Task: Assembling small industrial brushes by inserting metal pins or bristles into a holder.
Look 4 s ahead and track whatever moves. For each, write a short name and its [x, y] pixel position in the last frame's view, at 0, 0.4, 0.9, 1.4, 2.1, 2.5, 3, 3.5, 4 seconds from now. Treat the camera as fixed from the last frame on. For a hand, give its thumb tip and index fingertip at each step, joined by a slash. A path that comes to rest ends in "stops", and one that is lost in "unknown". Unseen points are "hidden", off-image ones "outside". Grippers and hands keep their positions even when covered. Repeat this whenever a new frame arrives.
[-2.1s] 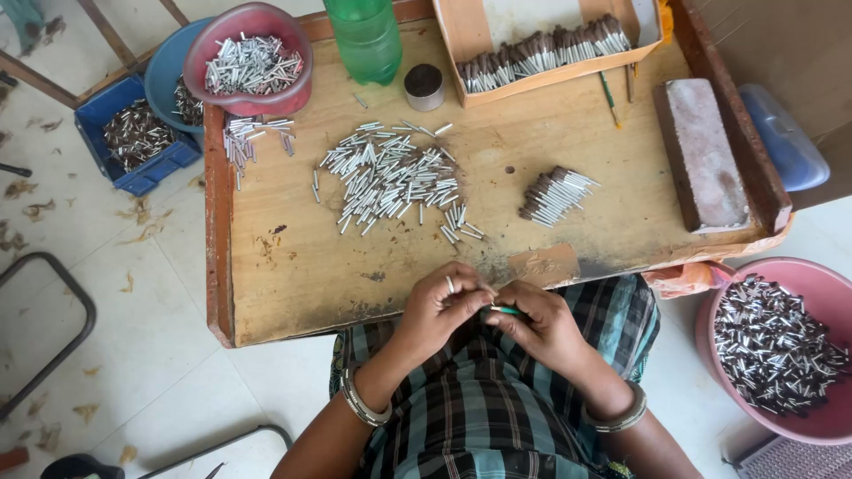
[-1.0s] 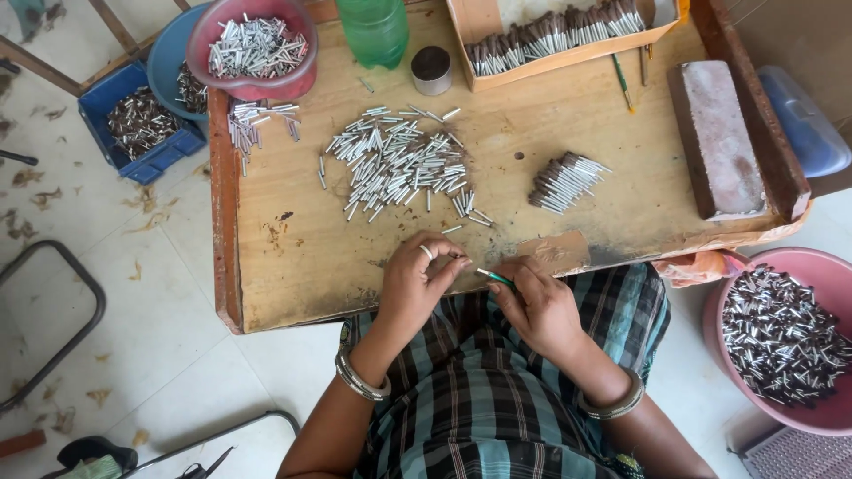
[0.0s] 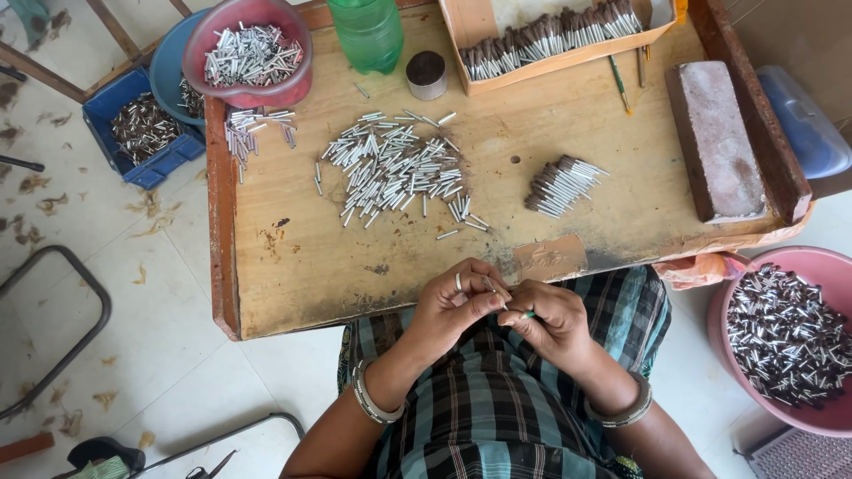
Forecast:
green-handled tool with white tip: [526, 315] [527, 304] [525, 306] [557, 207] [501, 280] [503, 285] [526, 294] [537, 301] [552, 247]
small silver brush ferrule: [447, 234] [447, 234] [447, 234] [448, 237] [469, 261] [474, 271] [484, 287] [500, 290] [531, 241]
left hand: [498, 301]/[499, 301] [495, 294]/[493, 276] [485, 289]/[489, 290] [452, 241]/[445, 238] [470, 265]/[469, 261] [475, 275]/[476, 267] [496, 297]/[482, 292] [500, 295]/[502, 283] [465, 244]/[469, 231]
right hand: [501, 323]/[510, 314] [504, 308]/[506, 305] [505, 311]/[501, 311] [559, 216]/[568, 211] [505, 294]/[511, 281] [508, 294]/[509, 284] [510, 316]/[512, 298] [509, 309]/[509, 305] [532, 258]/[535, 246]

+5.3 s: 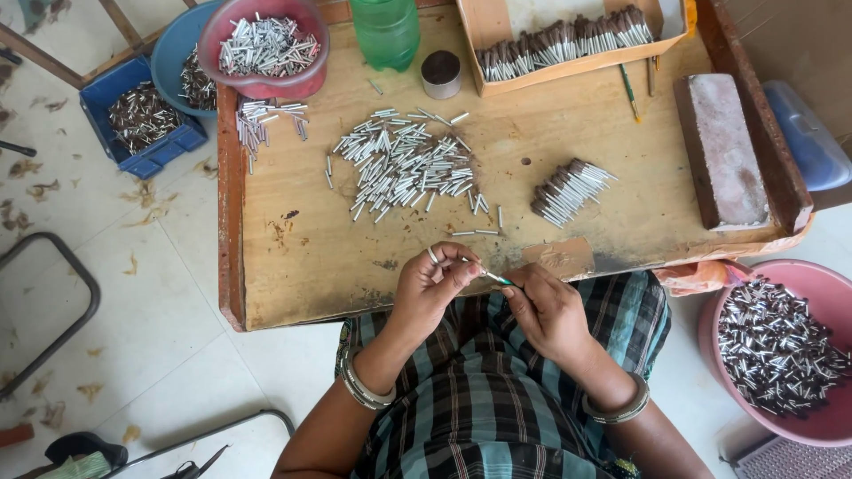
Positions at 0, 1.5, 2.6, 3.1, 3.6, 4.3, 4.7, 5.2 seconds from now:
green-handled tool with white tip: [499, 279] [558, 218] [500, 279] [508, 288] [544, 301] [535, 320] [540, 300] [568, 207]
small silver brush ferrule: hidden [466, 241] [472, 262] [482, 274] [501, 293] [502, 302] [509, 293] hidden
left hand: [474, 268]/[476, 261] [469, 253]/[471, 239] [471, 268]/[470, 260] [489, 280]/[482, 276] [501, 298]/[503, 286] [502, 306]/[502, 301] [507, 299]/[503, 290] [477, 240]/[469, 237]
right hand: [506, 290]/[509, 279] [552, 224]/[560, 213] [502, 290]/[507, 277] [508, 301]/[508, 288] [513, 306]/[514, 302] [510, 324]/[518, 315] [511, 307]/[510, 297] [563, 206]/[575, 199]

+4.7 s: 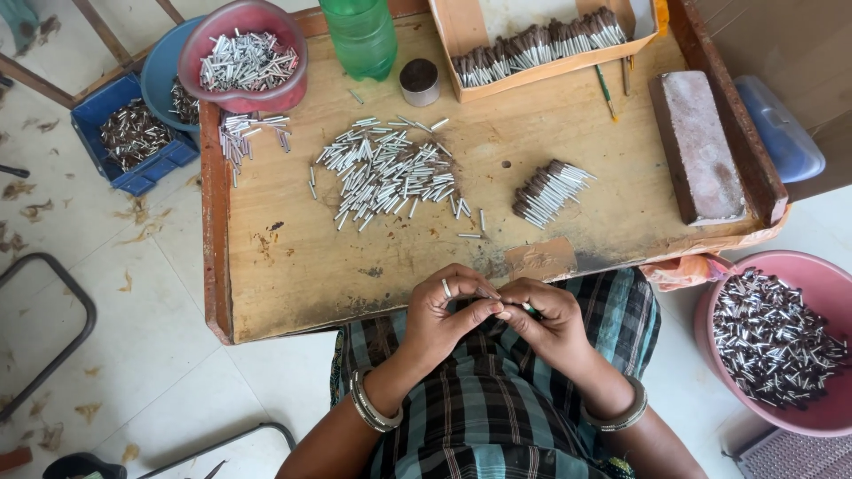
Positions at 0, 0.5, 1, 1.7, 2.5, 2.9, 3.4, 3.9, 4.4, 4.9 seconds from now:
green-handled tool with white tip: [528, 307] [553, 214] [499, 281] [498, 291] [555, 210] [555, 227] [495, 275] [499, 285] [528, 304] [535, 287]
small silver brush ferrule: hidden [466, 241] [465, 269] [473, 280] hidden hidden hidden hidden hidden hidden
small silver brush ferrule: hidden hidden hidden hidden hidden [476, 236] [466, 258] [471, 271] [492, 285] [499, 284]
left hand: [496, 307]/[492, 298] [465, 249]/[458, 247] [464, 273]/[459, 265] [483, 285]/[476, 280] [477, 227]/[476, 210] [470, 244]/[474, 227] [471, 265]/[472, 258] [482, 277]/[474, 274] [492, 289]/[500, 287] [504, 294]/[506, 263]
right hand: [500, 315]/[499, 305] [548, 214]/[559, 207] [492, 295]/[501, 275] [500, 300]/[505, 288] [544, 217]/[556, 217] [545, 232]/[555, 222] [504, 288]/[508, 277] [504, 297]/[508, 287] [502, 318]/[504, 316] [514, 297]/[505, 302]

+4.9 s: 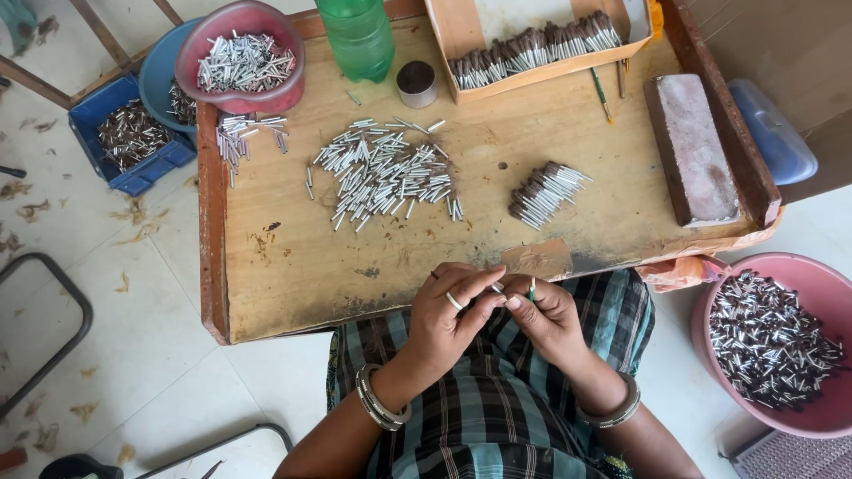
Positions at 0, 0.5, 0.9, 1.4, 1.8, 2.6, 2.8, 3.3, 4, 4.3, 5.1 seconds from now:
green-handled tool with white tip: [532, 290] [527, 300] [528, 306] [531, 301] [528, 299] [514, 220] [474, 249] [480, 252] [486, 294] [484, 298] [509, 309]
small silver brush ferrule: hidden hidden hidden hidden hidden hidden hidden hidden [450, 285] [454, 284] [482, 305]
left hand: [501, 298]/[502, 267] [499, 301]/[503, 277] [490, 299]/[500, 296] [502, 308]/[493, 267] [491, 289]/[497, 283] [433, 253]/[430, 230] [429, 253]/[423, 243] [441, 260]/[431, 254] [451, 288]/[446, 281] [452, 288]/[454, 280] [480, 311]/[476, 306]
right hand: [511, 301]/[503, 305] [506, 308]/[503, 312] [504, 313]/[503, 313] [508, 307]/[508, 311] [505, 302]/[505, 301] [508, 238]/[519, 220] [474, 268]/[479, 242] [480, 262]/[482, 249] [487, 306]/[492, 292] [491, 310]/[494, 300] [496, 336]/[498, 315]

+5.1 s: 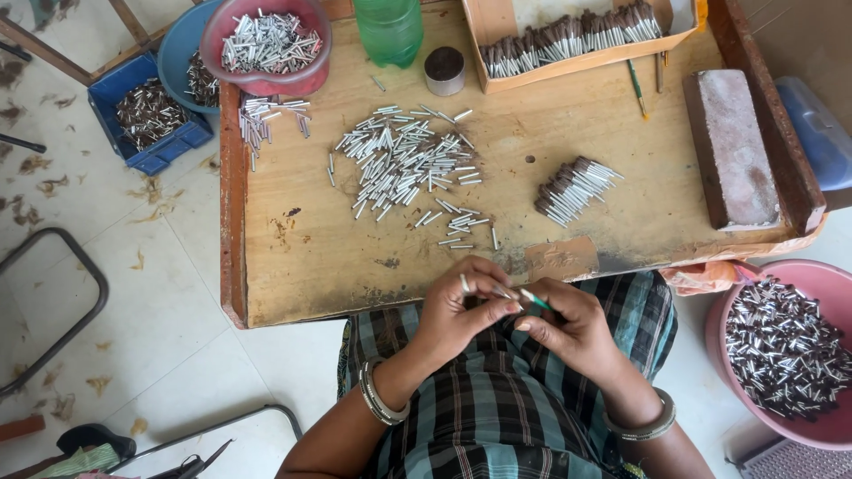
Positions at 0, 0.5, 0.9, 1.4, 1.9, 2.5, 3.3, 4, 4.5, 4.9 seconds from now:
green-handled tool with white tip: [535, 299] [551, 260] [556, 224] [508, 277] [508, 283] [544, 316] [570, 188] [511, 279] [511, 282] [539, 303]
small silver brush ferrule: hidden hidden [461, 242] [473, 267] [480, 267] [513, 298] hidden hidden hidden hidden
small silver brush ferrule: hidden hidden hidden hidden hidden hidden hidden [475, 259] [486, 269] [513, 298]
left hand: [507, 300]/[503, 295] [469, 256]/[465, 244] [454, 238]/[441, 237] [473, 267]/[467, 263] [484, 273]/[482, 267] [517, 311]/[515, 308] [459, 239]/[453, 233] [480, 263]/[472, 256] [496, 275]/[494, 268] [516, 305]/[515, 298]
right hand: [520, 325]/[523, 305] [545, 266]/[556, 267] [551, 226]/[561, 218] [507, 294]/[513, 277] [513, 294]/[515, 283] [521, 324]/[523, 313] [572, 196]/[584, 194] [513, 292]/[518, 278] [516, 292]/[518, 282] [514, 315]/[520, 303]

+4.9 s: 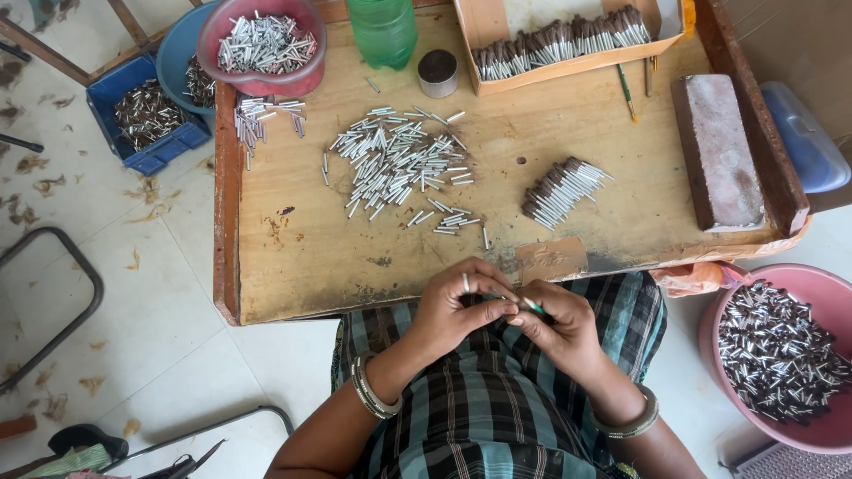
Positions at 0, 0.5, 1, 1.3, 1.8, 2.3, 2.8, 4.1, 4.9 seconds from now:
green-handled tool with white tip: [534, 306] [542, 254] [493, 275] [501, 281] [500, 284] [535, 306] [552, 234] [500, 279] [544, 237]
small silver brush ferrule: hidden hidden [464, 260] [469, 269] [469, 267] [498, 289] hidden hidden hidden
left hand: [510, 308]/[510, 301] [466, 252]/[461, 242] [476, 264]/[473, 258] [471, 272]/[467, 264] [478, 273]/[476, 269] [502, 303]/[505, 294] [453, 242]/[450, 229] [485, 273]/[481, 266] [495, 237]/[466, 215]
right hand: [509, 318]/[514, 306] [533, 259]/[541, 257] [490, 279]/[489, 261] [495, 291]/[504, 273] [504, 296]/[508, 284] [511, 318]/[512, 312] [545, 237]/[556, 234] [506, 290]/[508, 282] [544, 243]/[550, 239]

